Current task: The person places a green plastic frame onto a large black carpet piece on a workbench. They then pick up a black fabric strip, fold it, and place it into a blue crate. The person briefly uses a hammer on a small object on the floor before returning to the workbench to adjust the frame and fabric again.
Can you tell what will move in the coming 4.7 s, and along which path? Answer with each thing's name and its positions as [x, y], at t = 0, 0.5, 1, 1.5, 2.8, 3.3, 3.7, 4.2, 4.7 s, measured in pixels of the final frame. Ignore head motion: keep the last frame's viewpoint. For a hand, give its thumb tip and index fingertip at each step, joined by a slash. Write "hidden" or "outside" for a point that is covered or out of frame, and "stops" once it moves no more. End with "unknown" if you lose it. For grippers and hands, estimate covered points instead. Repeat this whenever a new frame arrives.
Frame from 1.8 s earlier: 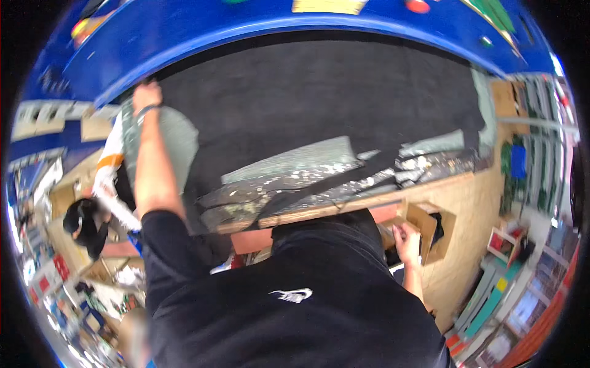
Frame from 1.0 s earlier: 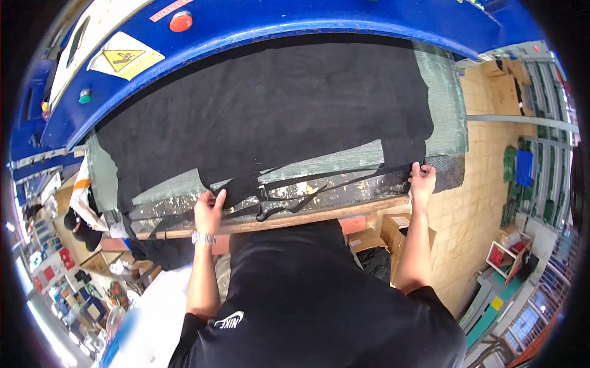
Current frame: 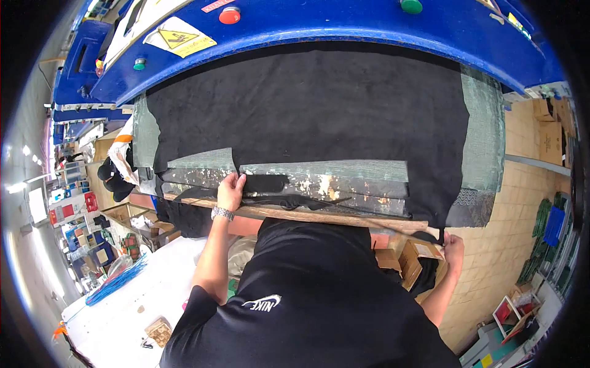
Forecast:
large black fabric sheet: [313, 109] [305, 106] [304, 106] [303, 106] [267, 85] stops
left hand: [244, 176]/[238, 185] [244, 168]/[244, 177] [244, 171]/[247, 179] [240, 175]/[243, 174] [251, 200]/[244, 192] [244, 207]/[236, 199] [244, 259]/[241, 254] [269, 302]/[270, 300] [268, 307]/[278, 304]
right hand: [444, 232]/[444, 246] [475, 112]/[480, 122] [462, 85]/[470, 92] [469, 96]/[479, 105] [448, 192]/[465, 189] [465, 189]/[469, 180] [352, 95]/[342, 86] [202, 195]/[200, 192] [230, 208]/[228, 202]

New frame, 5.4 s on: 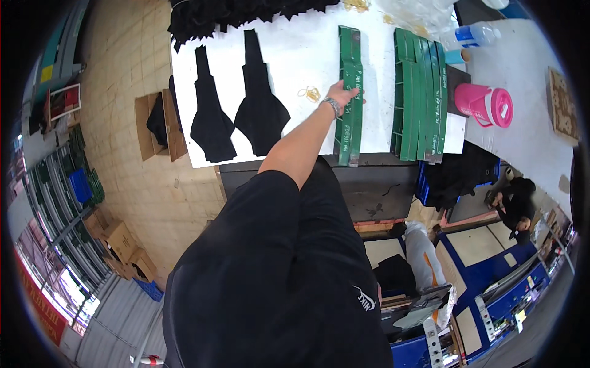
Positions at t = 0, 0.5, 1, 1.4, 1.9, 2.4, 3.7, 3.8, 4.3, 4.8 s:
green cutting die frame: [356, 95] [403, 179] [396, 313] [352, 351] [345, 336] [350, 328] [300, 350] [308, 349] [350, 340] [350, 333]
green cutting die frame: [346, 97] [391, 174] [400, 297] [364, 316] [369, 299] [365, 293] stops
left hand: [358, 90]/[357, 86] [413, 163]/[415, 152] [387, 311]/[392, 306] [367, 328]/[366, 322] [377, 312]/[373, 306] [384, 312]/[383, 303] [323, 364]/[320, 361] [359, 340]/[361, 340] [401, 302]/[407, 299] [387, 305]/[390, 310]
right hand: [365, 287]/[374, 280] [361, 279]/[368, 276] [360, 307]/[359, 305] [325, 340]/[321, 337] [321, 329]/[318, 331] [320, 323]/[320, 331] [304, 347]/[301, 341] [312, 343]/[311, 343] [353, 322]/[369, 326] [300, 324]/[296, 331]

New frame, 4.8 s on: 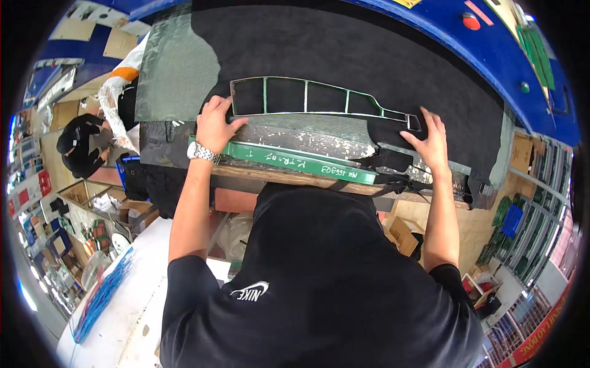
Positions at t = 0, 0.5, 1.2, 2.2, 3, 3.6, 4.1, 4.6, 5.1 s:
green cutting die frame: [295, 163] [295, 163] [295, 163] [295, 163] [371, 131] [337, 68] [330, 70] [326, 72] [332, 72]
left hand: [240, 120]/[232, 99] [231, 111]/[224, 94] [228, 109]/[220, 101] [230, 111]/[220, 92] [373, 135]/[364, 136] [217, 53]/[214, 48] [228, 66]/[230, 73] [223, 71]/[225, 73] [220, 69]/[220, 71]
right hand: [407, 132]/[421, 109] [403, 142]/[408, 134] [402, 145]/[406, 136] [410, 143]/[414, 135] [387, 144]/[380, 138] [376, 103]/[388, 61] [363, 97]/[368, 59] [400, 87]/[412, 74] [417, 98]/[418, 86]

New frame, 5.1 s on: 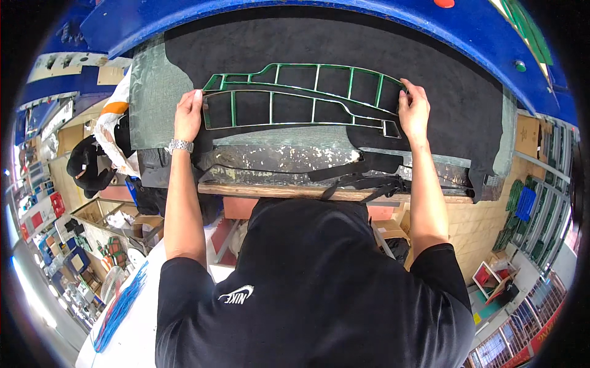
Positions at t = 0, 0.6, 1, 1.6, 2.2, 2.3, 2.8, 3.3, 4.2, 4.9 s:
large black fabric sheet: [327, 60] [327, 60] [327, 60] [327, 60] [330, 113] [327, 119] [320, 129] [226, 173] stops
green cutting die frame: [300, 109] [300, 109] [300, 109] [300, 109] [300, 109] [300, 109] [300, 109] [300, 109] [271, 208] [282, 208]
green cutting die frame: [309, 78] [301, 81] [307, 76] [255, 197] stops
cut black fabric strip: hidden hidden hidden hidden hidden hidden hidden hidden [272, 152] [214, 163]
left hand: [199, 93]/[201, 93] [204, 91]/[207, 90] [205, 106]/[202, 98] [276, 155]/[273, 143] [285, 134]/[283, 112] [285, 133]/[282, 111] [285, 115]/[284, 97] [243, 158]/[241, 149] [235, 141]/[225, 140] [148, 216]/[125, 182]
right hand: [403, 93]/[403, 80] [406, 96]/[406, 82] [410, 96]/[418, 84] [215, 46]/[222, 34] [335, 134]/[343, 119] [340, 138]/[347, 120] [352, 119]/[358, 104] [314, 159]/[321, 145] [305, 233]/[306, 237] [265, 194]/[261, 190]

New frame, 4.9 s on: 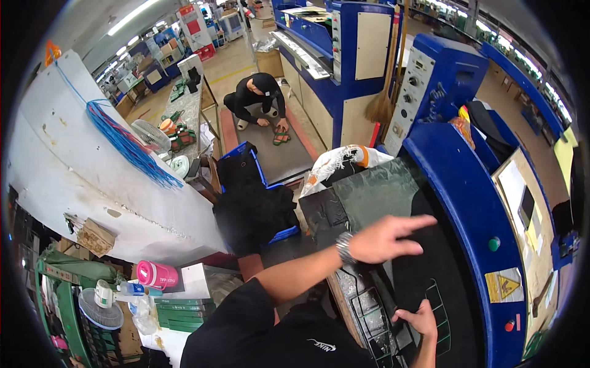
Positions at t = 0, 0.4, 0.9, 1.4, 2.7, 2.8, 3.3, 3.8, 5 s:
green cutting die frame: [440, 317] [440, 317] [427, 289] [441, 289] [433, 280] [430, 285] [442, 287] stops
cut black fabric strip: [412, 271] [353, 242] [348, 234] [348, 234] [348, 234] [348, 234] [348, 234] [348, 234] [337, 245]
cut black fabric strip: hidden hidden hidden [422, 284] [353, 300] [351, 300] [351, 262] [343, 248] [345, 245]
left hand: [416, 251]/[430, 222] [304, 225]/[304, 225] [303, 243]/[304, 238] [405, 265]/[407, 248] [376, 293]/[390, 273] [369, 293]/[380, 275] [311, 280]/[319, 272] [300, 250]/[301, 248] [348, 258]/[355, 236]
right hand: [398, 314]/[398, 310] [421, 260]/[425, 261] [420, 271]/[438, 254] [435, 299]/[452, 285] [411, 269]/[395, 273] [408, 243]/[395, 252] [419, 226]/[418, 231] [413, 222]/[420, 227] [356, 243]/[359, 233]

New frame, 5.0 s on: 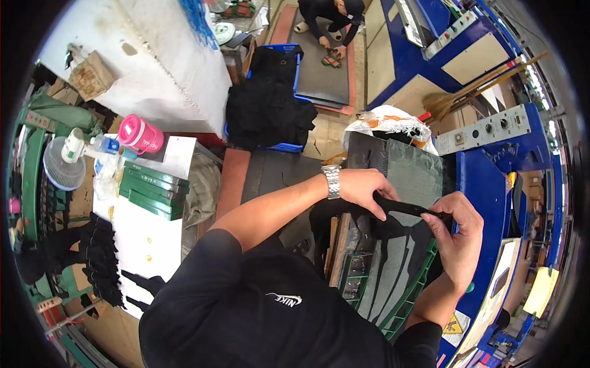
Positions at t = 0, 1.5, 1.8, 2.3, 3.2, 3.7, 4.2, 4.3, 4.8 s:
cut black fabric strip: [406, 207] [161, 345] [146, 344] [142, 340] [144, 343] [139, 345] [140, 343] [141, 342] [136, 315]
cut black fabric strip: [406, 210] [162, 346] [146, 346] [143, 345] [145, 347] [140, 348] [141, 347] [141, 345] [137, 318]
left hand: [382, 218]/[395, 200] [183, 329]/[186, 321] [171, 331]/[170, 322] [169, 325]/[170, 317] [177, 329]/[174, 316] [173, 332]/[166, 317] [174, 330]/[171, 318] [175, 328]/[176, 317] [180, 319]/[181, 309]
right hand: [425, 217]/[437, 211] [142, 365]/[137, 366] [127, 364]/[123, 365] [119, 366]/[117, 367] [113, 367]/outside outside [106, 367]/outside [106, 367]/outside [89, 318]/[87, 316]

